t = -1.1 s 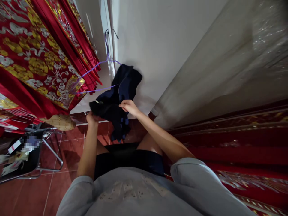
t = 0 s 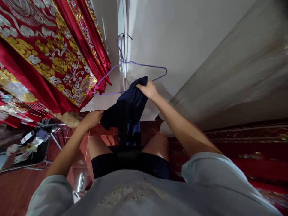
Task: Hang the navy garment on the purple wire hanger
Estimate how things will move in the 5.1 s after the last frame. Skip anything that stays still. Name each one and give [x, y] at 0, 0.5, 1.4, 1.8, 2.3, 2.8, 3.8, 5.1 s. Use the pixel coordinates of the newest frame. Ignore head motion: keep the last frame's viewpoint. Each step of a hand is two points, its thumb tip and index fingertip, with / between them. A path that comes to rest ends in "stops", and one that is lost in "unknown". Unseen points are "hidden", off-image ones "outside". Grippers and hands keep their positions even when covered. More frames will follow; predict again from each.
navy garment: [128, 111] [128, 108] [133, 101] [133, 98] [136, 101] [137, 89] [125, 102] [120, 100]
purple wire hanger: [123, 62] [123, 62] [123, 61] [122, 61] [123, 60] [120, 54] [157, 61] [132, 59]
left hand: [103, 114]/[104, 116] [100, 100]/[97, 102] [100, 81]/[105, 78] [99, 79]/[100, 75] [110, 71]/[113, 63] [106, 73]/[105, 72] [106, 95]/[116, 99] [119, 121]/[114, 114]
right hand: [136, 85]/[139, 87] [143, 84]/[147, 87] [162, 79]/[167, 83] [167, 69]/[171, 75] unknown

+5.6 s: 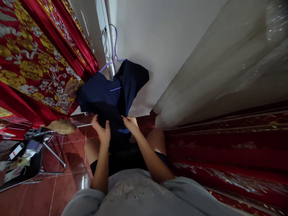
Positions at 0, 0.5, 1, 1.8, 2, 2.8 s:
navy garment: [115, 99] [122, 95] [118, 100] [115, 96] [119, 96] [126, 126]
left hand: [108, 120]/[97, 115] [121, 122]/[122, 123] [123, 112]/[123, 111] unknown
right hand: [121, 115]/[126, 123] [121, 114]/[121, 119] [117, 66]/[119, 80] [116, 104]/[117, 110] [123, 106]/[122, 112] [125, 102]/[122, 101]

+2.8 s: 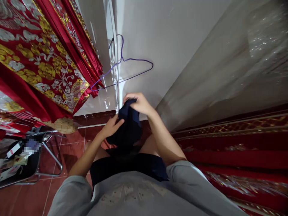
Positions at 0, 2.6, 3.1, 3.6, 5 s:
navy garment: [127, 126] [130, 103] [119, 119] [109, 124] [121, 100]
purple wire hanger: [122, 59] [120, 64] [100, 86] [94, 100] [114, 64]
left hand: [122, 118]/[123, 115] [107, 81]/[108, 73] [104, 85]/[112, 89] [98, 101]/[95, 105] [115, 107]/[116, 98]

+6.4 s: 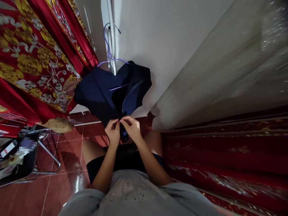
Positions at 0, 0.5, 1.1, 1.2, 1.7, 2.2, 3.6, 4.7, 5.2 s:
navy garment: [116, 96] [117, 97] [117, 98] [123, 105] [118, 99] [119, 98] [113, 114] [113, 111] [123, 95]
left hand: [119, 121]/[119, 120] [118, 122]/[118, 120] [126, 108]/[123, 99] [123, 86]/[122, 78] [88, 65]/[89, 69] [98, 108]/[99, 110] [85, 99]/[84, 101] [91, 82]/[95, 75] [84, 71]/[86, 75]
right hand: [121, 120]/[121, 121] [119, 121]/[120, 125] [125, 61]/[125, 74] [123, 73]/[126, 82] [118, 98]/[120, 102] [123, 103]/[124, 106] [129, 87]/[133, 90] [132, 86]/[133, 84] [148, 68]/[148, 73]

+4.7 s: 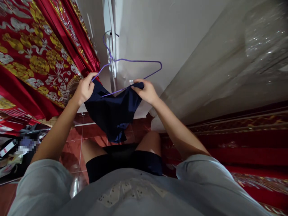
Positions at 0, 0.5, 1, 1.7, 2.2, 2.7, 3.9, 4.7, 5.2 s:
navy garment: [113, 110] [123, 95] [124, 99] [118, 122] [110, 131] [118, 105] [121, 100] [114, 101] [123, 96]
purple wire hanger: [112, 61] [110, 60] [112, 62] [102, 90] [112, 109] [126, 67] [121, 62] stops
left hand: [93, 83]/[97, 76] [87, 72]/[89, 76] [95, 75]/[93, 74] [111, 83]/[107, 94] [118, 96]/[121, 96] [92, 90]/[94, 91] [85, 83]/[87, 84] [86, 87]/[86, 84] [122, 120]/[121, 118]
right hand: [131, 87]/[132, 85] [146, 71]/[146, 75] [156, 70]/[144, 75] [127, 103]/[124, 86] [129, 102]/[130, 102] [145, 76]/[149, 80] [147, 93]/[153, 89] [122, 109]/[124, 108] [123, 115]/[126, 120]

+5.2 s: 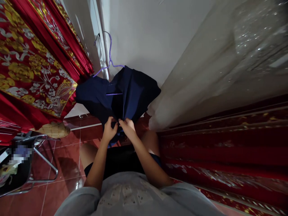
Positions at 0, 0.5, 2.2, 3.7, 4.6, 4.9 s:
navy garment: [118, 99] [116, 97] [113, 99] [120, 123] [121, 112] [118, 112]
purple wire hanger: [111, 64] [111, 64] [111, 64] [111, 64] [118, 61] [118, 62]
left hand: [118, 124]/[117, 121] [119, 122]/[120, 122] [80, 108]/[86, 110] [112, 141]/[114, 138] [83, 101]/[88, 102] [79, 106]/[85, 106]
right hand: [118, 118]/[122, 123] [118, 120]/[121, 123] [116, 107]/[118, 112] [124, 95]/[127, 98] [135, 93]/[143, 96] [135, 92]/[142, 96]

